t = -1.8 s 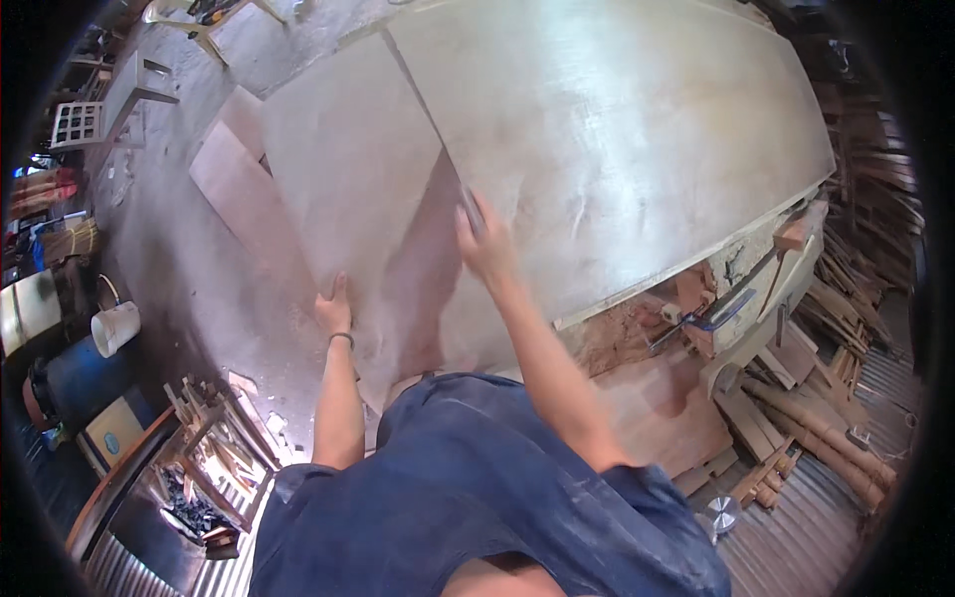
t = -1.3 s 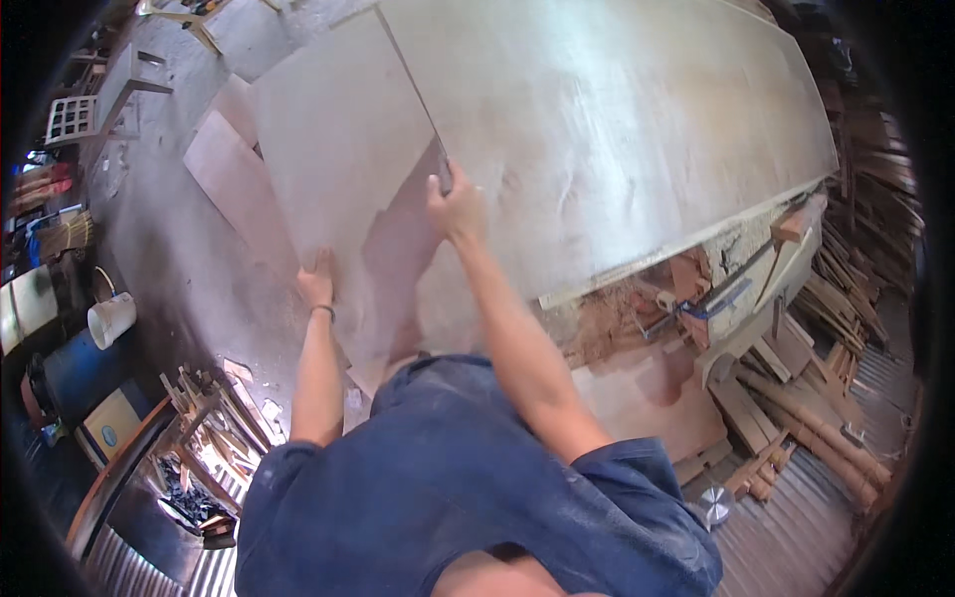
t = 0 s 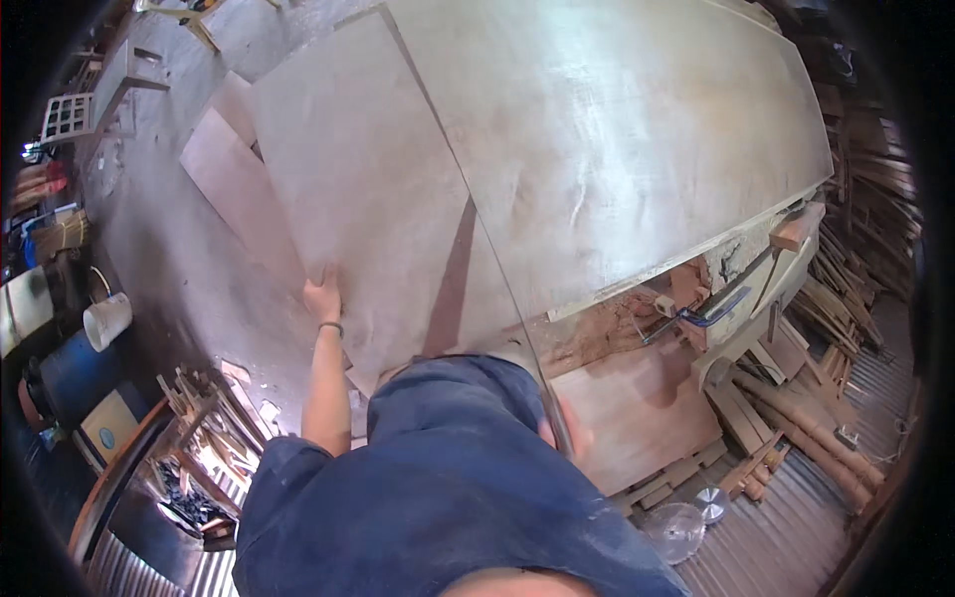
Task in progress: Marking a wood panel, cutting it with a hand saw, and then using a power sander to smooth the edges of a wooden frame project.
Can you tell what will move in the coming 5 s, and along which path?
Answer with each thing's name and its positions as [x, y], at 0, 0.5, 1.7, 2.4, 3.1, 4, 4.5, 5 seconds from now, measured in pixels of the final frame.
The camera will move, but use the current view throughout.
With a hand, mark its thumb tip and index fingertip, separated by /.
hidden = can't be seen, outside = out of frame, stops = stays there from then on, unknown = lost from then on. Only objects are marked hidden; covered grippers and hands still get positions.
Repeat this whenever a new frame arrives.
hand saw: [521, 321] [599, 269] [484, 246] [481, 208] [523, 320] [459, 188] stops
plywood offcut: [366, 187] [359, 172] [367, 163] [364, 176] [371, 181] [339, 174] stops
left hand: [335, 261]/[323, 268] [314, 234]/[304, 240] [335, 231]/[308, 237] [333, 238]/[310, 258] [338, 252]/[321, 270] [319, 250]/[313, 256] [324, 246]/[316, 249] [319, 247]/[315, 248]
right hand: [544, 418]/[558, 387] [577, 358]/[605, 325] [485, 293]/[498, 256] [487, 237]/[489, 210] [547, 406]/[554, 368] [454, 232]/[472, 200] [458, 225]/[472, 197] [454, 221]/[462, 196]

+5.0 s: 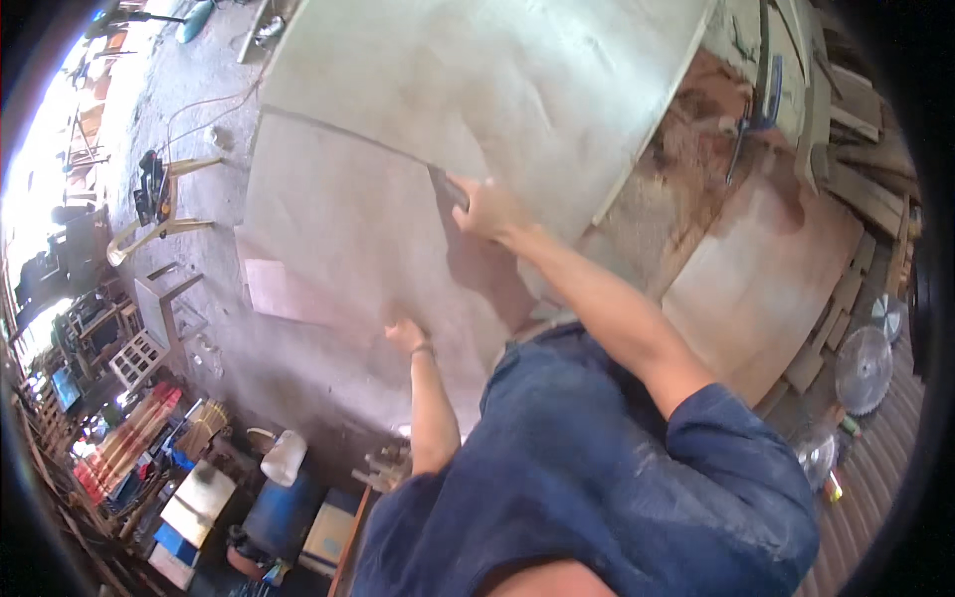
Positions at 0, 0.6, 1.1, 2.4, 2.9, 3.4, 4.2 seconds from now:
hand saw: [451, 182] [427, 170] [474, 174] [518, 219] [476, 177] [471, 162] [606, 270]
plywood offcut: [358, 231] [357, 222] [367, 207] [369, 227] [369, 214] [370, 197] [397, 217]
left hand: [391, 300]/[393, 301] [399, 296]/[393, 303] [398, 283]/[405, 284] [387, 292]/[392, 291] [394, 278]/[397, 286] [392, 275]/[393, 286] [382, 282]/[386, 284]
right hand: [462, 207]/[455, 181] [446, 198]/[437, 167] [488, 192]/[477, 162] [566, 275]/[548, 233] [498, 211]/[486, 173] [492, 195]/[486, 164] [666, 348]/[647, 300]

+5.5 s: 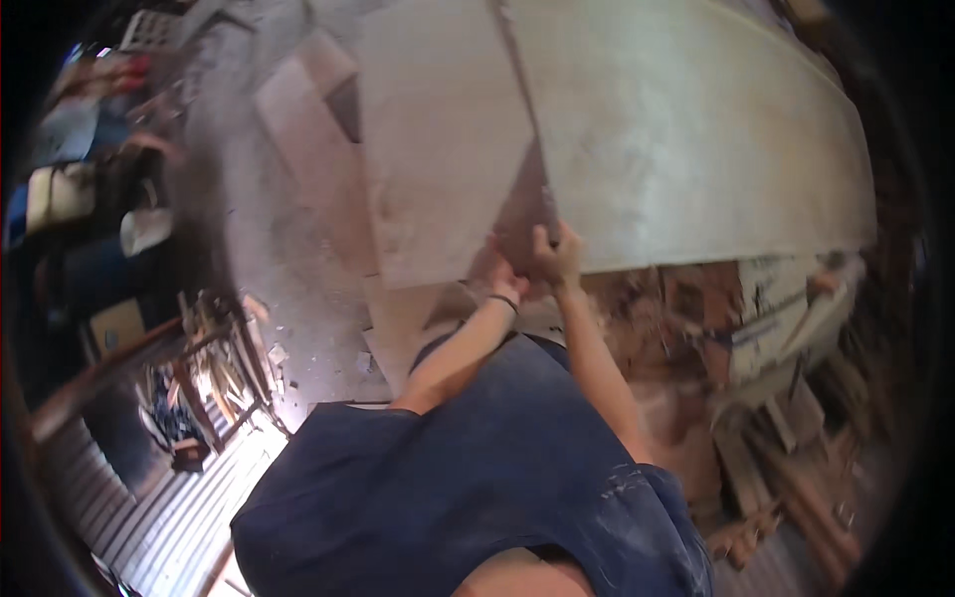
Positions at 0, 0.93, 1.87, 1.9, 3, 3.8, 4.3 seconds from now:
hand saw: [548, 201] [572, 347] [578, 325] [578, 342] [548, 320] [505, 347] [456, 443]
plywood offcut: [445, 142] [436, 168] [449, 168] [443, 170] [402, 125] [291, 269] [379, 252]
left hand: [490, 234]/[512, 234] [478, 242]/[491, 244] [479, 243]/[492, 241] [478, 244]/[486, 244] [410, 227]/[424, 223] [292, 273]/[297, 272] [349, 308]/[345, 305]
right hand: [540, 229]/[544, 230] [560, 423]/[566, 403] [560, 360]/[561, 348] [564, 409]/[565, 389] [536, 344]/[542, 346] [486, 368]/[504, 359] [451, 428]/[468, 418]

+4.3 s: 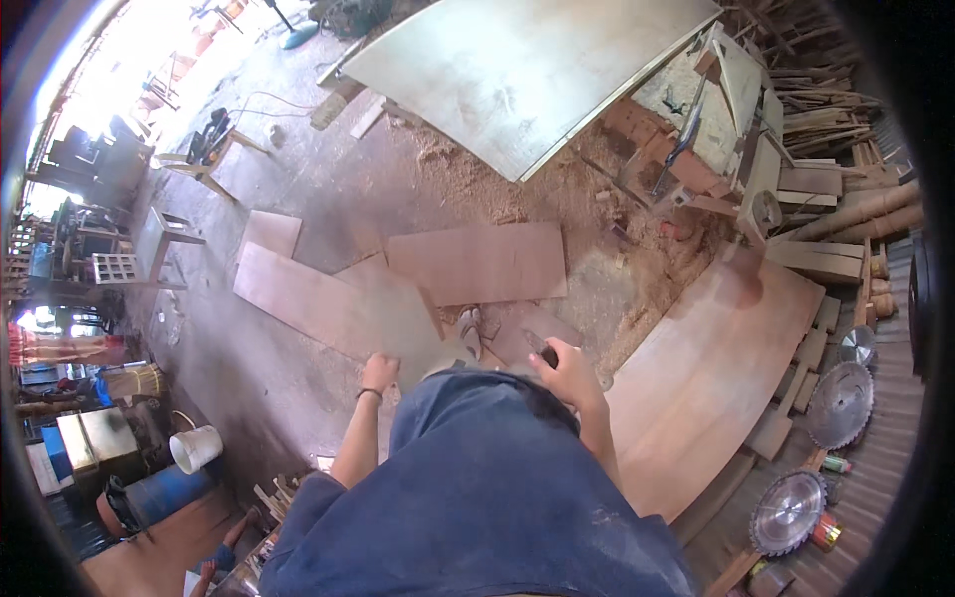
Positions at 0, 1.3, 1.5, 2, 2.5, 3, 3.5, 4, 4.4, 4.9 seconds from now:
hand saw: [537, 345] [531, 315] [437, 249] [499, 87] [674, 80] [661, 74] [661, 74] hidden hidden hidden
large plywood panel: [530, 60] [530, 60] [530, 60] [530, 60] [530, 60] [530, 60] outside [513, 12] [488, 24] [483, 37]
plywood offcut: [400, 321] [574, 286] stops
light wooden frame: [627, 90] [627, 90] [627, 90] [627, 90] [627, 90] [627, 90] [522, 15] [516, 24] [491, 30] [478, 34]
left hand: [396, 359]/[392, 363] [387, 349]/[384, 344] [352, 355]/[356, 359] [391, 341]/[394, 343] [334, 218]/[336, 222] [330, 163]/[329, 173] [353, 92]/[346, 102] [348, 87]/[349, 101] [353, 99]/[347, 107] [355, 96]/[359, 103]
right hand: [532, 357]/[544, 346] [543, 345]/[556, 347] [480, 284]/[492, 284] [575, 158]/[568, 166] [684, 145]/[669, 134] [617, 201]/[615, 207] [526, 244]/[527, 256] [536, 240]/[556, 255] [540, 219]/[558, 240] [552, 228]/[551, 244]

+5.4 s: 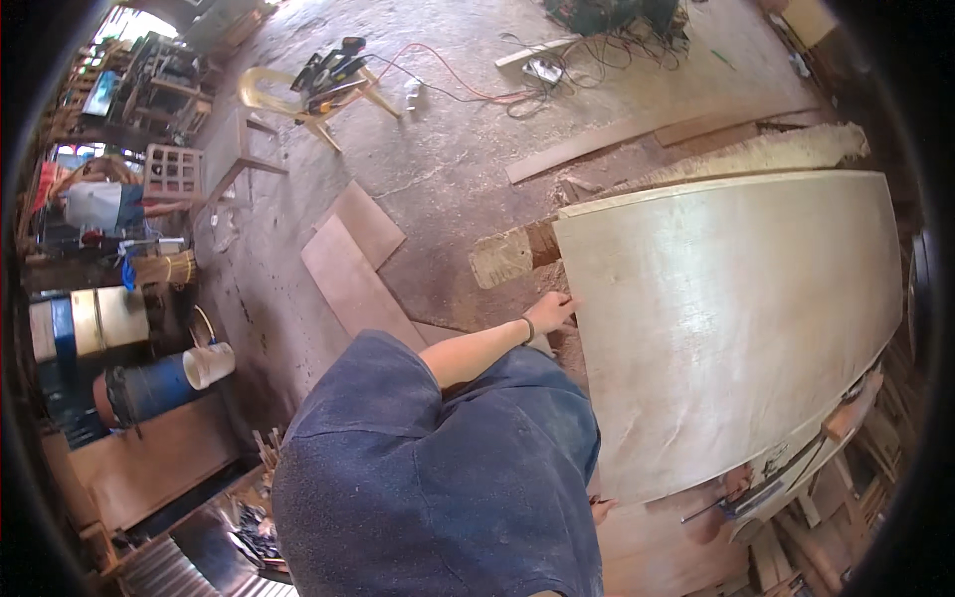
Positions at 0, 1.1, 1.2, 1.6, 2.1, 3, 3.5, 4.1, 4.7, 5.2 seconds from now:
large plywood panel: [731, 321] [727, 326] [727, 326] [727, 326] [727, 326] [727, 326] [727, 326] [733, 350] [738, 339] [728, 331]
yellow pencil: hidden hidden hidden hidden hidden hidden [416, 191] [559, 474] [585, 468] [566, 476]
light wooden frame: [731, 321] [730, 182] stops
left hand: [574, 297]/[573, 306] [425, 327]/[416, 329] [416, 329]/[407, 324] [403, 303]/[397, 307] [367, 293]/[375, 296] [402, 277]/[400, 283] [378, 195]/[376, 211] [557, 262]/[554, 266] [563, 191]/[565, 183] [497, 259]/[487, 261]

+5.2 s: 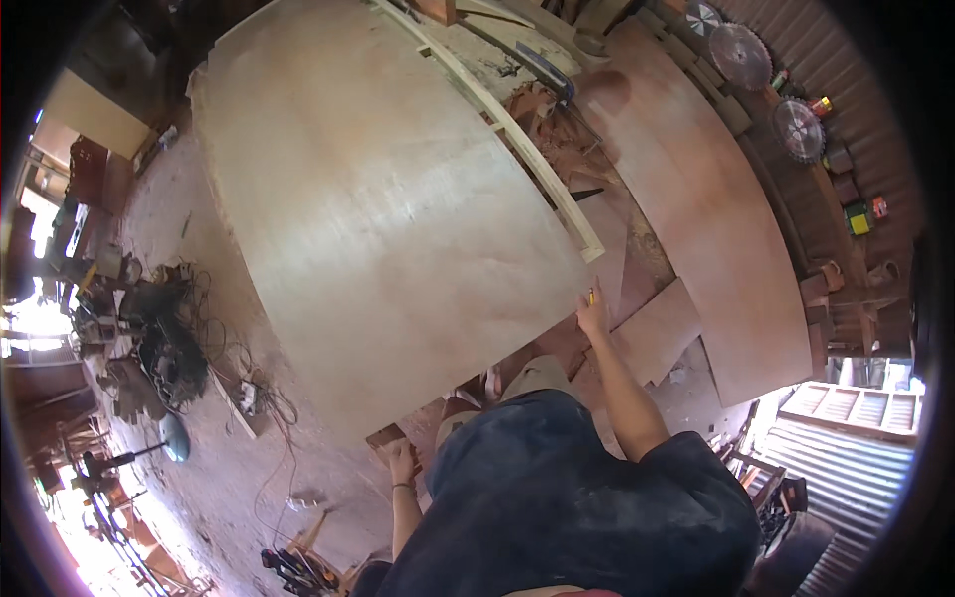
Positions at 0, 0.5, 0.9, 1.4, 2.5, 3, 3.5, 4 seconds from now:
large plywood panel: [380, 209] [395, 196] [390, 174] [377, 163] [474, 125] [634, 164] [603, 193] [549, 225]
yellow pencil: [592, 298] [593, 305] [675, 277] hidden [609, 192] [764, 193] [750, 260] hidden
left hand: [406, 439]/[412, 443] [451, 391]/[461, 394] [480, 361]/[490, 356] [502, 350]/[502, 343] [571, 284]/[567, 281] [766, 298]/[759, 294] [550, 438]/[548, 437] [627, 448]/[613, 457]
right hand: [578, 296]/[595, 274] [585, 298]/[583, 298] [663, 273]/[660, 282] [661, 286]/[663, 291] [601, 197]/[600, 208] [755, 194]/[750, 193] [741, 255]/[746, 267] [677, 271]/[676, 276]

